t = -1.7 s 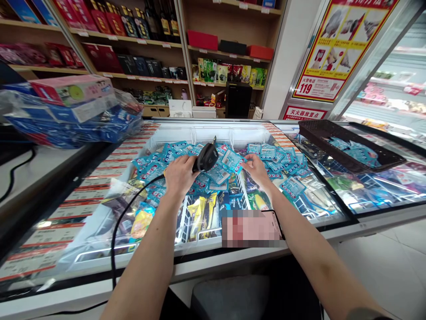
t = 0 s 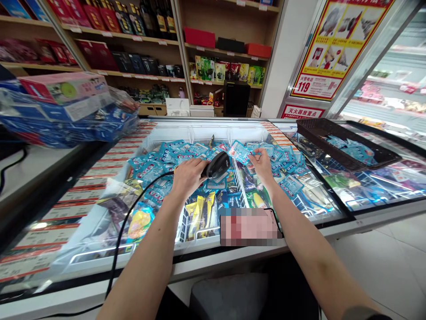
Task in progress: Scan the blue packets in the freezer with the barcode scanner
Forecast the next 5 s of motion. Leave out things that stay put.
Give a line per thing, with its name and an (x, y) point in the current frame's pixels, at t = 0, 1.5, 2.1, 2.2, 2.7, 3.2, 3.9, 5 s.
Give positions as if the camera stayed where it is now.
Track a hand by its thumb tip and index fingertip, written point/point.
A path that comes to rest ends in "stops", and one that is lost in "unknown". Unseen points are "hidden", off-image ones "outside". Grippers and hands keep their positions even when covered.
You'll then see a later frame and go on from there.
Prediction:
black corded barcode scanner: (217, 165) (209, 160) (205, 157) (204, 157) (202, 155) (203, 156) (216, 166) (218, 167)
small blue packet: (240, 153) (254, 165) hidden hidden hidden hidden hidden hidden
small blue packet: hidden hidden hidden hidden (225, 176) (232, 176) (244, 153) (242, 154)
left hand: (206, 175)/(209, 164) (200, 171)/(201, 160) (197, 169)/(196, 159) (196, 168)/(195, 159) (195, 167)/(193, 159) (196, 168)/(194, 159) (204, 174)/(209, 164) (206, 176)/(210, 165)
right hand: (249, 155)/(254, 152) (253, 161)/(253, 158) (234, 175)/(229, 162) (233, 179)/(225, 168) (232, 180)/(234, 181) (231, 184)/(233, 164) (250, 156)/(255, 154) (250, 157)/(254, 154)

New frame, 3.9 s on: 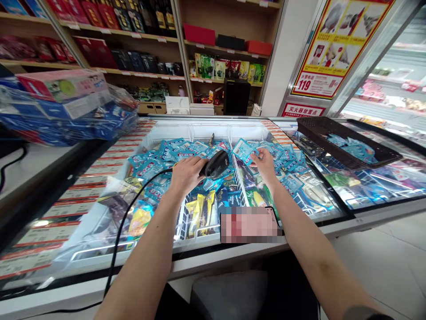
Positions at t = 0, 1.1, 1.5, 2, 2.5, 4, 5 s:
black corded barcode scanner: (216, 164) (218, 166) (218, 166) (212, 161) (209, 158) (206, 156) (209, 158)
small blue packet: (244, 151) (242, 152) (241, 152) (260, 148) (265, 149) stops
small blue packet: hidden hidden hidden hidden hidden (227, 164) (234, 157)
left hand: (204, 172)/(209, 163) (206, 174)/(210, 163) (206, 175)/(210, 164) (202, 171)/(204, 159) (199, 169)/(200, 159) stops
right hand: (251, 154)/(255, 152) (250, 155)/(255, 152) (249, 155)/(254, 153) (268, 149)/(269, 146) (264, 154)/(273, 148) (234, 173)/(237, 167) (239, 165)/(240, 156)

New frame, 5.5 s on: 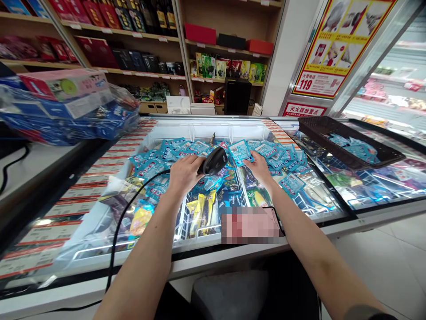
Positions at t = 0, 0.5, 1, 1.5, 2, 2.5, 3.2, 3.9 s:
black corded barcode scanner: (214, 162) (218, 164) (219, 165) (214, 160) (208, 156) (205, 154) (196, 153) (203, 154)
small blue packet: (240, 153) (240, 154) (240, 153) (251, 149) (269, 148) (271, 148) (268, 151) (268, 151)
left hand: (204, 171)/(205, 161) (206, 175)/(209, 164) (207, 175)/(210, 164) (203, 171)/(205, 160) (199, 168)/(198, 158) (197, 166)/(195, 157) (189, 164)/(187, 156) (195, 167)/(194, 157)
right hand: (244, 160)/(243, 155) (244, 160)/(245, 155) (244, 160)/(246, 154) (254, 155)/(258, 145) (271, 153)/(276, 145) (268, 152)/(275, 148) (229, 168)/(225, 153) (228, 172)/(230, 163)

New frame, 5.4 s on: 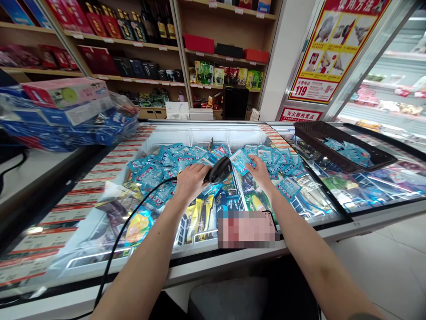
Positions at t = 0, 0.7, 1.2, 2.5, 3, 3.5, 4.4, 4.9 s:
black corded barcode scanner: (220, 171) (220, 171) (216, 169) (190, 172) (185, 169) (180, 169) (184, 173) (189, 174)
small blue packet: (240, 162) (241, 162) (253, 154) (249, 157) (246, 158) hidden hidden hidden
small blue packet: hidden hidden hidden hidden hidden (204, 166) (212, 166) (217, 162)
left hand: (209, 179)/(211, 170) (209, 180)/(212, 170) (206, 179)/(208, 169) (180, 183)/(183, 172) (175, 181)/(176, 170) (170, 182)/(170, 170) (173, 185)/(175, 173) (178, 185)/(180, 173)
right hand: (246, 164)/(246, 156) (247, 163)/(248, 155) (252, 160)/(255, 151) (242, 171)/(241, 167) (236, 175)/(232, 174) (203, 172)/(210, 164) (216, 170)/(220, 164) (223, 167)/(224, 158)

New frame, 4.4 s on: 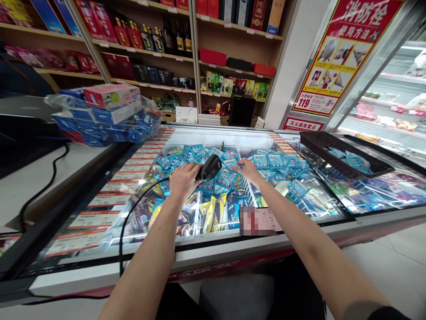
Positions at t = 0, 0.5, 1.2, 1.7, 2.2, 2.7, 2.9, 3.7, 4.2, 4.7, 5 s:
black corded barcode scanner: (210, 168) (215, 169) (223, 169) (224, 170) (225, 170) (225, 170) (225, 170) (222, 167) (219, 168) (222, 173) (224, 176)
small blue packet: (230, 164) (237, 161) (240, 162) (239, 162) (239, 162) (239, 162) (239, 162) (262, 159) hidden hidden hidden
small blue packet: hidden hidden hidden hidden hidden hidden hidden hidden (231, 177) (237, 164) (237, 161)
left hand: (200, 178)/(203, 168) (205, 178)/(207, 168) (215, 177)/(216, 169) (216, 178)/(216, 171) (216, 178)/(216, 171) (216, 179)/(216, 171) (217, 179)/(217, 171) (213, 177)/(214, 168) (211, 177)/(212, 168) (212, 181)/(215, 172) (215, 183)/(217, 175)
right hand: (235, 168)/(237, 164) (243, 165)/(242, 158) (246, 162)/(247, 156) (245, 163)/(246, 157) (246, 163)/(246, 157) (246, 163)/(246, 157) (245, 164)/(245, 158) (261, 162)/(262, 156) (229, 187)/(236, 171) (239, 170)/(242, 160) (242, 166)/(243, 157)

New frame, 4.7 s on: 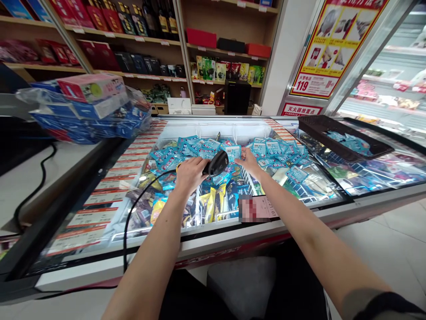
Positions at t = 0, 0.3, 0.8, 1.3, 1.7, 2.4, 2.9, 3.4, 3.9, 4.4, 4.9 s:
black corded barcode scanner: (217, 164) (220, 166) (220, 167) (221, 167) (220, 165) (220, 164) (219, 164) (218, 163) (217, 163) (213, 160) (196, 153)
small blue packet: (232, 154) (232, 150) (234, 151) (234, 151) (234, 152) (234, 151) (234, 152) (235, 152) (251, 150) (264, 152) hidden
left hand: (208, 173)/(210, 163) (210, 174)/(212, 165) (211, 175)/(213, 166) (211, 175)/(212, 166) (210, 175)/(212, 164) (211, 174)/(213, 163) (211, 174)/(212, 164) (209, 174)/(211, 163) (208, 173)/(210, 163) (204, 170)/(205, 161) (189, 164)/(187, 156)
right hand: (235, 160)/(238, 149) (238, 155)/(238, 146) (242, 154)/(242, 147) (242, 154)/(242, 148) (243, 154)/(242, 148) (243, 154)/(242, 148) (243, 154)/(242, 148) (244, 153)/(242, 147) (258, 152)/(255, 145) (265, 153)/(265, 148) (235, 156)/(234, 155)

